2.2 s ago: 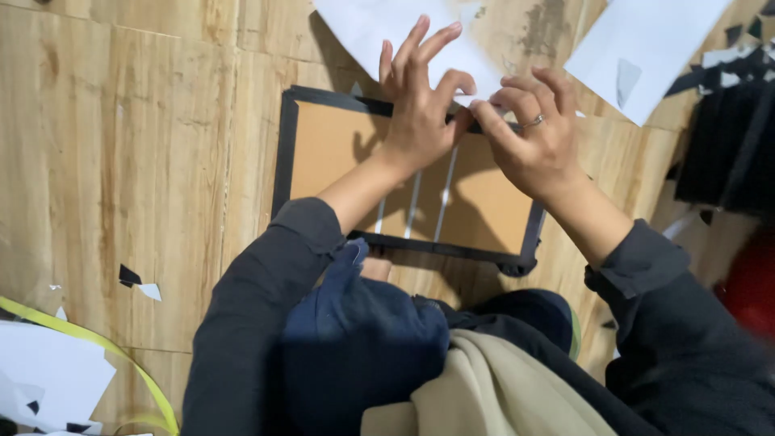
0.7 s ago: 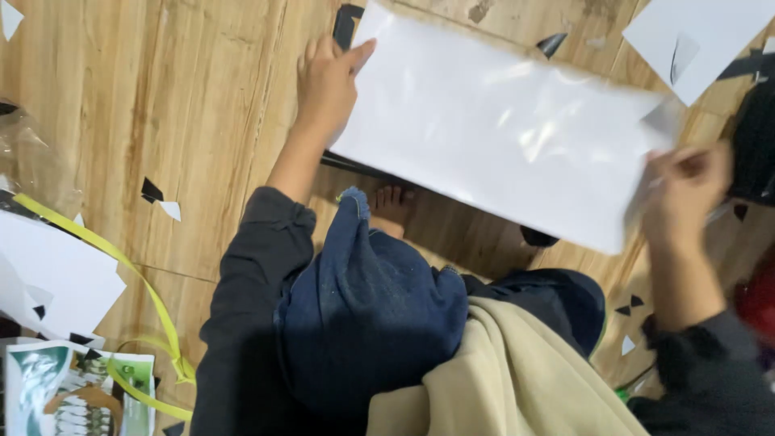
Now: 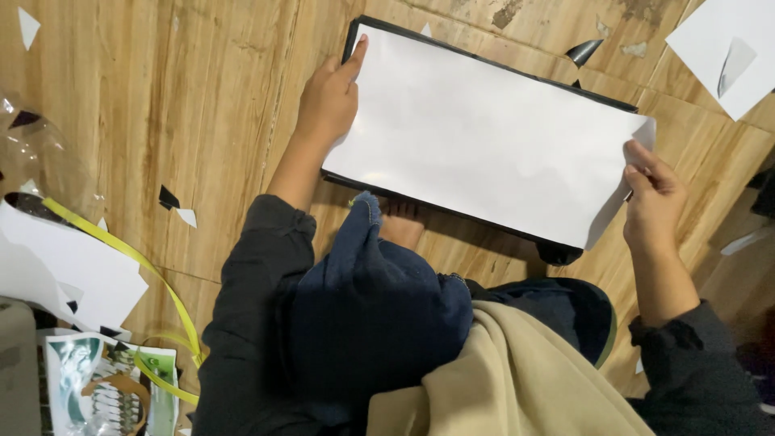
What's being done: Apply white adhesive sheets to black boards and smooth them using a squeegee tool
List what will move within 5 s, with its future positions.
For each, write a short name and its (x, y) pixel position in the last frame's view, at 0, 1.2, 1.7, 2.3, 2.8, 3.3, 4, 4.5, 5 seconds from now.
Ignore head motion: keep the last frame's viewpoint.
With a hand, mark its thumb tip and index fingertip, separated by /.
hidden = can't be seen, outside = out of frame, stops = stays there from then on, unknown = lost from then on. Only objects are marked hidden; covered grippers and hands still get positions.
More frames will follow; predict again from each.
black cloth wad: (558, 253) (558, 253) (558, 253) (560, 258) (654, 189) (512, 153) (485, 178) (518, 131) (495, 155)
left hand: (345, 80)/(363, 37) (336, 88)/(358, 49) (339, 86)/(361, 44) (528, 185)/(557, 142) (457, 115)/(464, 70) (422, 114)/(438, 74) (448, 150)/(463, 104) (448, 148)/(464, 104) (420, 135)/(425, 89)
right hand: (629, 170)/(635, 147) (616, 174)/(630, 146) (604, 155)/(632, 143) (588, 232)/(607, 211) (683, 192)/(695, 166) (464, 146)/(479, 107) (491, 188)/(483, 169) (519, 148)/(516, 135) (475, 171)/(479, 144)

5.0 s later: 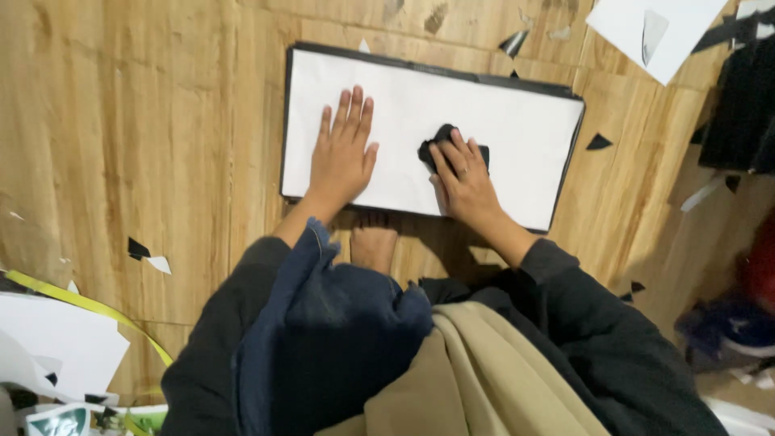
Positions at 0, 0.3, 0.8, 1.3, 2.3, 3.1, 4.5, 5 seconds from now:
black cloth wad: (451, 150) (458, 102) (432, 138) (408, 192) (372, 38) (304, 149) (520, 113) (387, 123)
left hand: (377, 143)/(372, 99) (376, 143)/(371, 100) (368, 143)/(366, 102) (362, 138)/(353, 96) (300, 138)/(280, 102) (257, 140)/(237, 103) (322, 149)/(317, 109) (319, 148)/(311, 107)
right hand: (434, 168)/(432, 142) (435, 123)/(438, 94) (417, 163)/(415, 133) (393, 212)/(390, 186) (364, 69)/(358, 38) (308, 158)/(289, 137) (500, 134)/(497, 105) (381, 150)/(370, 118)

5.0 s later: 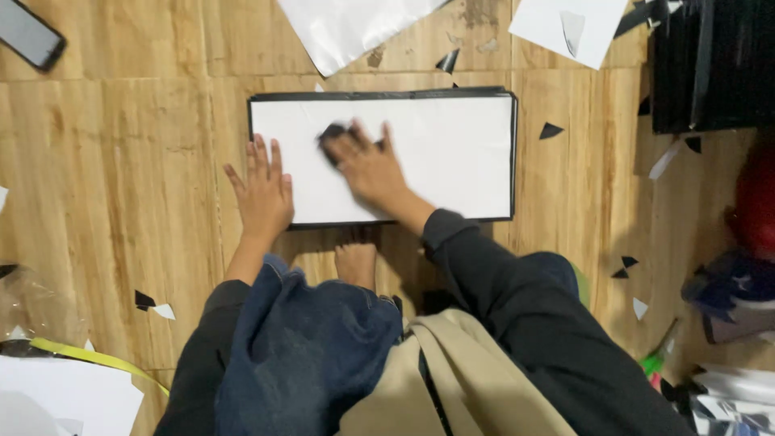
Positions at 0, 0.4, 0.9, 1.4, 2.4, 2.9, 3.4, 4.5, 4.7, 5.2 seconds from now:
black cloth wad: (341, 143) (511, 114) (397, 187) (540, 180) (537, 207) stops
black-edged brown board with white stripes: hidden hidden hidden hidden hidden hidden hidden (375, 180) (377, 179) (385, 161)
left hand: (288, 175)/(276, 141) (280, 179)/(268, 146) (375, 184)/(380, 148) (349, 179)/(343, 143) (347, 184)/(338, 146) (350, 181)/(341, 146) (309, 150)/(307, 129) (260, 197)/(243, 236) (283, 174)/(262, 160) (282, 155)/(256, 140)
right hand: (343, 167)/(328, 141) (496, 134)/(509, 104) (390, 205)/(387, 177) (530, 185)/(549, 165) unknown

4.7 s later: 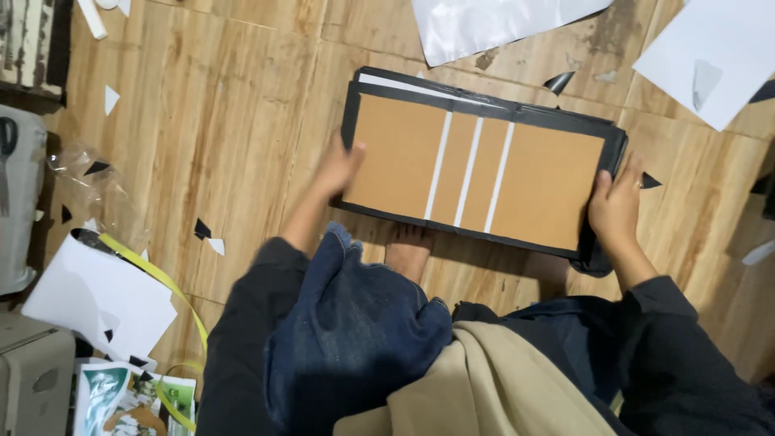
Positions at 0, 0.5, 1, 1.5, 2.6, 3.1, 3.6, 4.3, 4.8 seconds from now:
white adhesive sheet: (490, 22) (490, 22) (497, 8) (495, 11) (553, 140) (514, 141) (490, 171) (476, 158) (477, 161)
left hand: (363, 144)/(346, 126) (368, 126)/(347, 105) (435, 52)/(440, 47) (436, 52)/(441, 48) (335, 112)/(290, 121) (198, 30)/(122, 23) (325, 96)/(335, 88) (357, 100)/(367, 84) (357, 97)/(367, 78)
right hand: (606, 175)/(636, 155) (602, 180)/(633, 160) (603, 180)/(631, 158) (604, 179)/(634, 161) (759, 93)/outside unknown

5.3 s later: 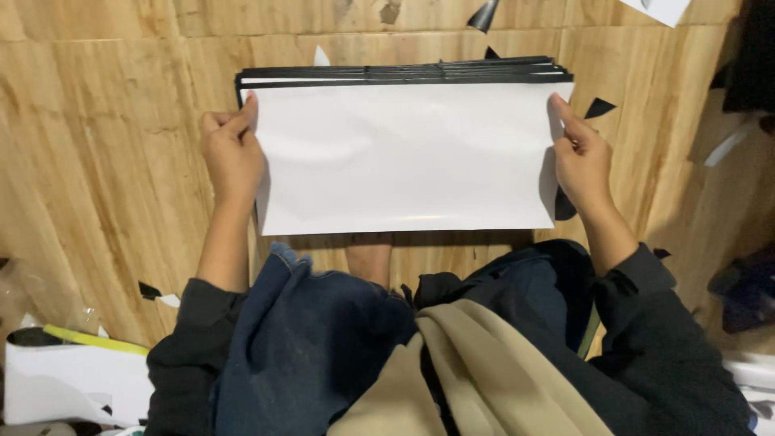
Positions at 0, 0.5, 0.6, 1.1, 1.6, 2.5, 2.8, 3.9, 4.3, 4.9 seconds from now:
black cloth wad: (564, 206) (564, 206) (564, 206) (564, 206) (564, 206) (602, 152) (429, 171) (388, 192) (390, 144) (345, 98)
left hand: (246, 124)/(252, 99) (242, 129)/(251, 101) (242, 129)/(251, 100) (240, 128)/(253, 95) (421, 135)/(418, 89) (402, 195)/(394, 144) (387, 191)/(371, 139) (374, 183)/(361, 139) (364, 180)/(356, 137) (340, 189)/(317, 143)
right hand: (564, 145)/(561, 99) (562, 141)/(556, 97) (561, 141)/(554, 98) (556, 127)/(549, 94) (421, 130)/(433, 84) (608, 125)/(614, 118) (443, 170)/(441, 136) (392, 199)/(390, 181) (405, 153)/(401, 146) (364, 99)/(368, 103)

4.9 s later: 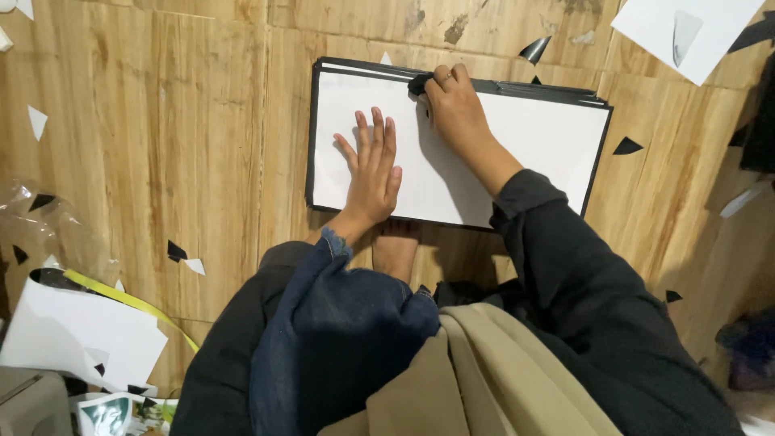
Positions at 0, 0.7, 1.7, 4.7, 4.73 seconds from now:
black cloth wad: (420, 85) (455, 174) (588, 122) (706, 181) (706, 181)
left hand: (398, 165)/(388, 120) (414, 172)/(417, 133) (327, 146)/(302, 114) (310, 112)/(317, 83) (286, 107)/(315, 80)
right hand: (429, 94)/(432, 98) (457, 193)/(453, 166) (572, 141)/(585, 102) unknown

